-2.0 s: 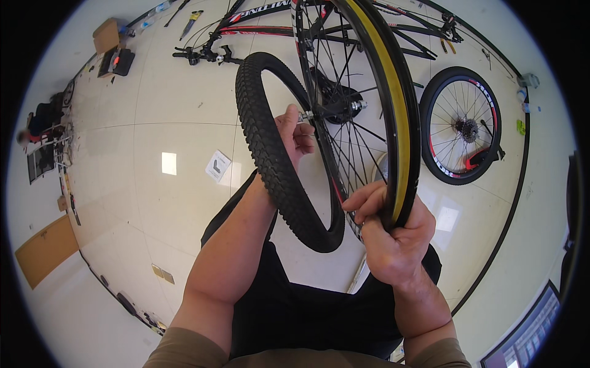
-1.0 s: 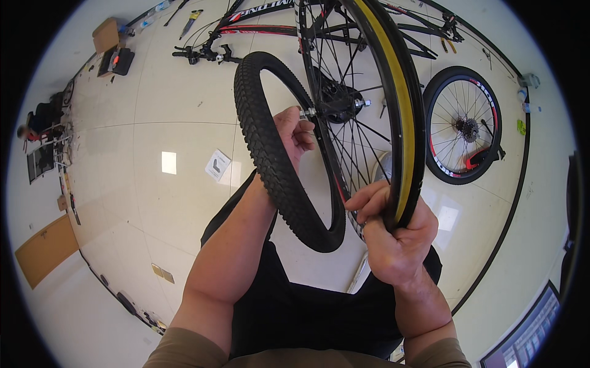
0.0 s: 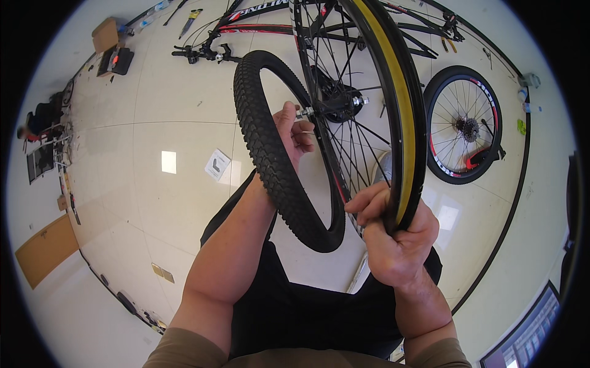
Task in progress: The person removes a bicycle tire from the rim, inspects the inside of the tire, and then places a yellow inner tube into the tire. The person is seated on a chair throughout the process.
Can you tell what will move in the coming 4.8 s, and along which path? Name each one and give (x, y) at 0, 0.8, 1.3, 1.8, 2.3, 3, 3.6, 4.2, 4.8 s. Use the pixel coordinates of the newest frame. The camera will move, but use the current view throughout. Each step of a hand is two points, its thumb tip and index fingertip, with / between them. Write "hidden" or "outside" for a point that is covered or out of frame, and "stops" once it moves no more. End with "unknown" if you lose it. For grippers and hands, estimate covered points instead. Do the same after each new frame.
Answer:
black knobby bicycle tire: (288, 151) (288, 151) (287, 151) (287, 151) (286, 152) (280, 154) (276, 152) (276, 147) (270, 146)
spoked wheel with yellow rim tape: (356, 105) (359, 105) (362, 106) (358, 106) (351, 107) (317, 116) (313, 113) (347, 118) (331, 129)
left hand: (286, 102)/(300, 119) (282, 98)/(301, 120) (281, 100)/(302, 121) (280, 99)/(299, 121) (277, 99)/(295, 126) (274, 101)/(317, 113) (274, 99)/(313, 120) (218, 104)/(249, 104) (234, 93)/(251, 96)
right hand: (375, 219)/(372, 214) (377, 217)/(376, 213) (377, 217)/(376, 213) (377, 216)/(375, 213) (373, 215)/(370, 214) (314, 176)/(316, 165) (303, 175)/(310, 167) (364, 135)/(373, 131) (357, 145)/(355, 140)

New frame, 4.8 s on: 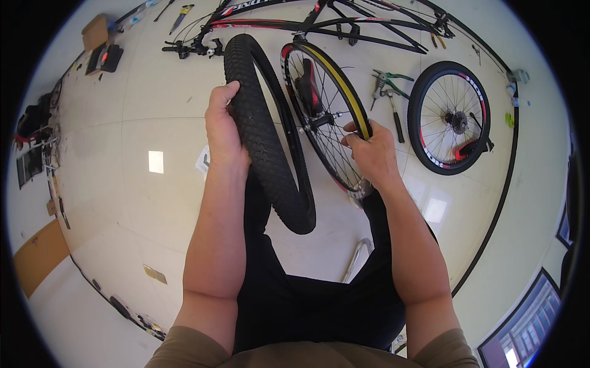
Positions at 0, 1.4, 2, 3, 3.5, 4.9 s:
black knobby bicycle tire: (269, 134) (267, 133) (273, 135) (272, 136) (271, 136) (278, 115)
spoked wheel with yellow rim tape: (326, 120) (349, 116) (352, 117) (355, 134) (353, 145) (356, 126)
left hand: (234, 81)/(251, 85) (231, 80)/(250, 85) (233, 78)/(253, 82) (237, 77)/(256, 81) (235, 79)/(257, 81) (262, 77)/(274, 81)
right hand: (353, 135)/(350, 130) (374, 127)/(373, 126) (371, 111)/(377, 124) (371, 116)/(381, 121) (364, 121)/(373, 126) (367, 118)/(375, 119)

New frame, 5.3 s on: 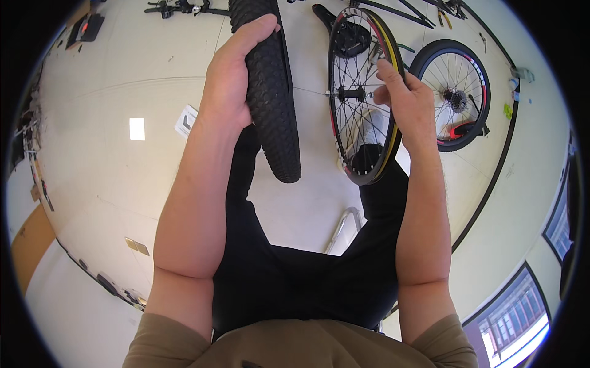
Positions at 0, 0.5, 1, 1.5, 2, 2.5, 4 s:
black knobby bicycle tire: (269, 81) (272, 96) (273, 94) (275, 93) (275, 90) (272, 86) (270, 79)
spoked wheel with yellow rim tape: (361, 95) (361, 100) (361, 99) (358, 106) (351, 132) (347, 109) (345, 90)
right hand: (380, 69)/(380, 81) (387, 76)/(385, 77) (393, 68)/(394, 79) (383, 78)/(388, 85) (380, 84)/(389, 82) (365, 83)/(366, 76) (349, 103)/(364, 115)

